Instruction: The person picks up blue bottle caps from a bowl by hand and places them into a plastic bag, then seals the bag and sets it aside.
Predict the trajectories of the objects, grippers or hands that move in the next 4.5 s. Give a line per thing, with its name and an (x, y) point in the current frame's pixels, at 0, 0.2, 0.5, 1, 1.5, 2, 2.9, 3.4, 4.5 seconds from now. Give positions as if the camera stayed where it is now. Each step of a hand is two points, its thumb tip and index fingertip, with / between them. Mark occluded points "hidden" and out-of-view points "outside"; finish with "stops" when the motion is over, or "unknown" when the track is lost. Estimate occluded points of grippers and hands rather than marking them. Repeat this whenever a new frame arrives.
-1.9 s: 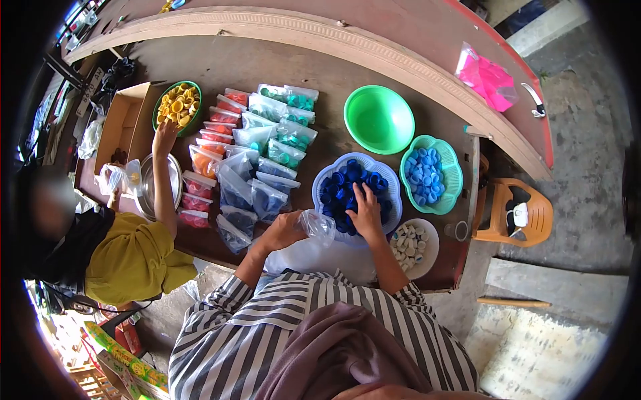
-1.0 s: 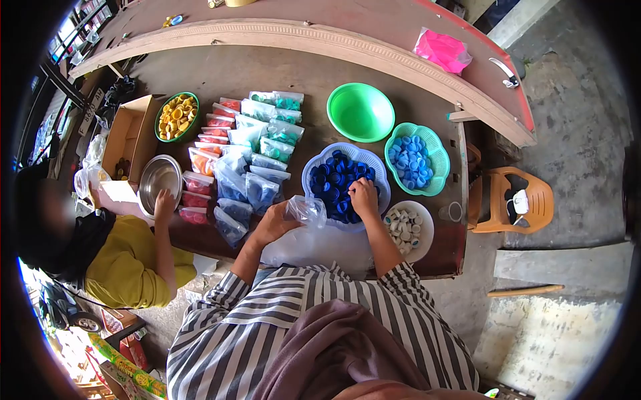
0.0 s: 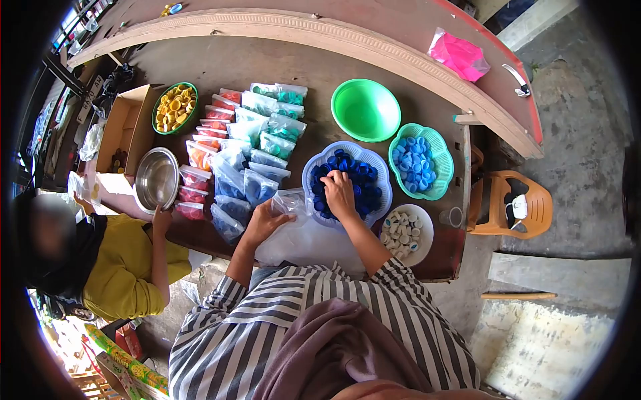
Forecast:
clear plastic bag: (289, 203) (290, 201) (304, 199) (313, 224) (321, 237) (304, 221) (308, 201) (312, 226) (306, 218)
dark blue bottle cap: hidden (329, 179) (334, 178) (324, 221) hidden hidden hidden hidden hidden
left hand: (292, 216)/(289, 204) (292, 215)/(289, 204) (304, 211)/(300, 201) (317, 241)/(319, 215) (320, 249)/(322, 230) (305, 233)/(306, 217) (309, 212)/(308, 195) (317, 242)/(319, 222) (307, 226)/(308, 211)
right hand: (325, 185)/(323, 180) (325, 180)/(327, 178) (342, 181)/(338, 181) (327, 236)/(320, 228) (355, 224)/(348, 219) (331, 201)/(328, 194) (335, 186)/(338, 176) (323, 239)/(316, 226) (335, 182)/(338, 178)

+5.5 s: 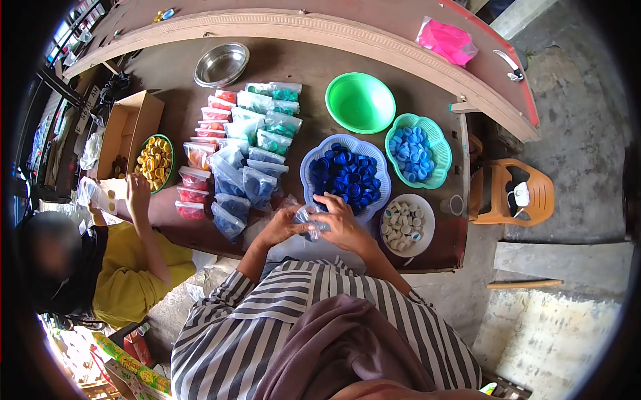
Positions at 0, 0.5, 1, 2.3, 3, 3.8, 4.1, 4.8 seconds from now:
clear plastic bag: (309, 219) (306, 221) (308, 212) (317, 234) (311, 212) (315, 212) (317, 221) (316, 217)
left hand: (312, 228)/(313, 216) (312, 225)/(313, 216) (311, 216)/(311, 208) (313, 258)/(321, 213) (310, 225)/(312, 202) (315, 220)/(319, 199) (320, 233)/(323, 209) (314, 234)/(318, 220)
right hand: (317, 227)/(313, 218) (350, 192)/(349, 185) (344, 178)/(345, 175) (320, 251)/(318, 224) (346, 172)/(350, 167) (342, 192)/(346, 185) (328, 228)/(323, 217) (357, 178)/(358, 173)

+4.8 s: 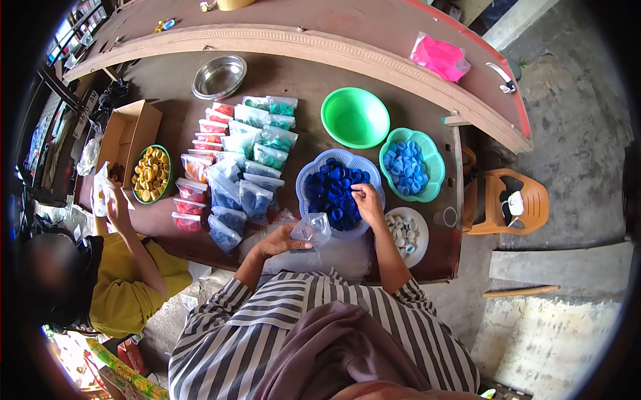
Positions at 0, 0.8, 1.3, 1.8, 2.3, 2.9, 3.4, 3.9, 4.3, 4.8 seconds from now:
clear plastic bag: (311, 231) (309, 218) (304, 230) (309, 231) (311, 235) (313, 221) (311, 214) (311, 232) (331, 228) (323, 204)
dark blue bottle cap: hidden hidden (353, 176) (352, 198) hidden hidden hidden hidden hidden hidden
left hand: (309, 247)/(313, 233) (307, 233)/(310, 220) (305, 246)/(306, 232) (309, 247)/(311, 233) (314, 249)/(316, 231) (310, 236)/(314, 222) (310, 228)/(314, 214) (310, 243)/(315, 227) (317, 253)/(326, 235) (305, 221)/(315, 214)
right hand: (352, 192)/(353, 188) (338, 197)/(342, 182) (362, 188)/(361, 183) (355, 201)/(353, 194) (316, 241)/(316, 234) (349, 193)/(356, 189) (345, 192)/(354, 182) (313, 245)/(314, 236) (344, 209)/(348, 214) (361, 195)/(363, 188)

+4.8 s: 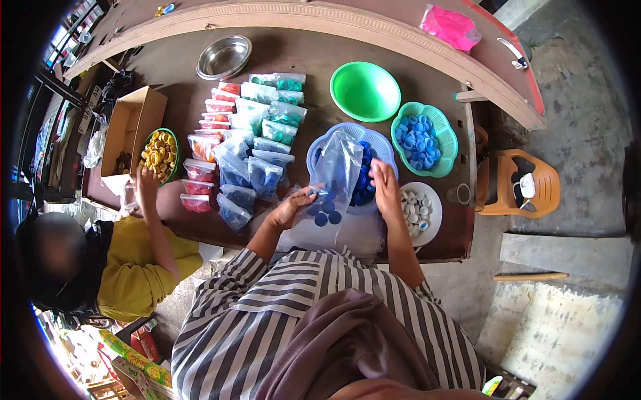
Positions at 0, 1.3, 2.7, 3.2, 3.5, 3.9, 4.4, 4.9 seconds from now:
clear plastic bag: (335, 178) (336, 187) (357, 184) (349, 172) (353, 171) (355, 174) (362, 168) (359, 163)
left hand: (315, 196)/(326, 188) (317, 206)/(326, 203) (347, 212)/(352, 204) (342, 204)/(348, 195) (344, 202)/(350, 194) (351, 202)/(355, 197) (350, 192)/(359, 184) (339, 182)/(353, 177)
right hand: (373, 168)/(375, 161) (345, 236)/(346, 230) (369, 225)/(366, 218) (365, 217)/(362, 208) (366, 215)/(362, 207) (371, 216)/(368, 209) (378, 209)/(375, 201) (386, 204)/(388, 186)

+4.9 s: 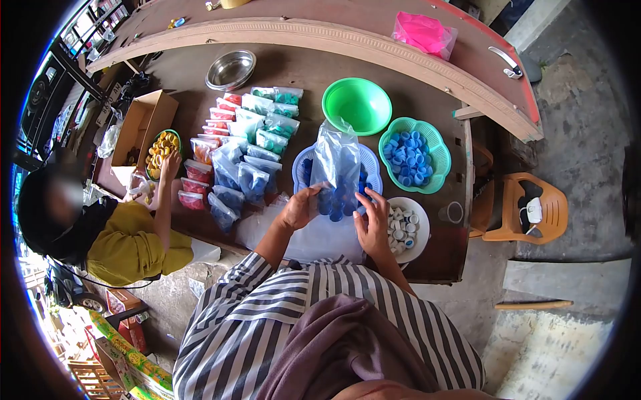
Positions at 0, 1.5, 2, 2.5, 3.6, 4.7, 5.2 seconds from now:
clear plastic bag: (337, 172) (325, 172) (308, 186) (298, 201) (303, 209) (301, 200) (304, 206)
left hand: (316, 189)/(331, 185) (305, 195)/(323, 190) (298, 213)/(307, 203) (289, 223)/(290, 213) (292, 230)/(296, 216) (293, 220)/(296, 208) (296, 223)/(298, 210)
right hand: (358, 213)/(360, 194) (330, 235)/(324, 219) (329, 225)/(334, 209) (328, 199)/(330, 192) (322, 206)/(321, 203) (352, 170)/(353, 167) (332, 192)/(334, 189)

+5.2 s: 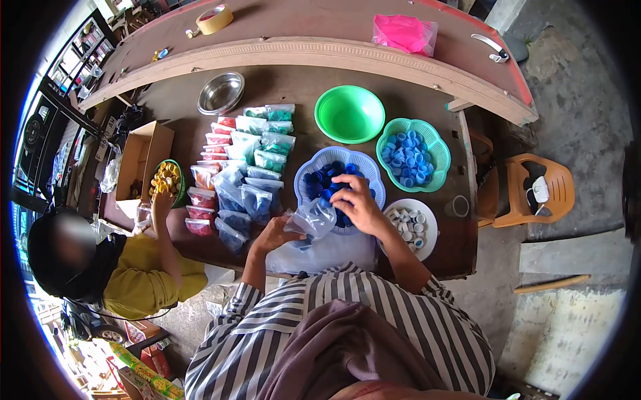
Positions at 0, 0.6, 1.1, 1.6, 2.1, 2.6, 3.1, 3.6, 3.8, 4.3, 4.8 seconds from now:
dark blue bottle cap: hidden hidden hidden hidden (342, 166) (309, 207) hidden hidden hidden hidden hidden
left hand: (303, 238)/(304, 226) (304, 245)/(304, 227) (303, 230)/(301, 215) (302, 227)/(300, 214) (301, 236)/(297, 222) (305, 236)/(302, 221) (299, 234)/(301, 223) (300, 227)/(299, 216) (301, 225)/(299, 216) (302, 233)/(301, 220) (297, 232)/(300, 219)
right hand: (335, 205)/(336, 202) (315, 242)/(307, 228) (338, 168)/(338, 165) (344, 165)/(344, 163) (338, 170)/(340, 160) (320, 223)/(316, 210) (339, 178)/(339, 175) (338, 168)/(337, 166) (349, 168)/(346, 167) (311, 223)/(306, 211) (347, 181)/(347, 174)

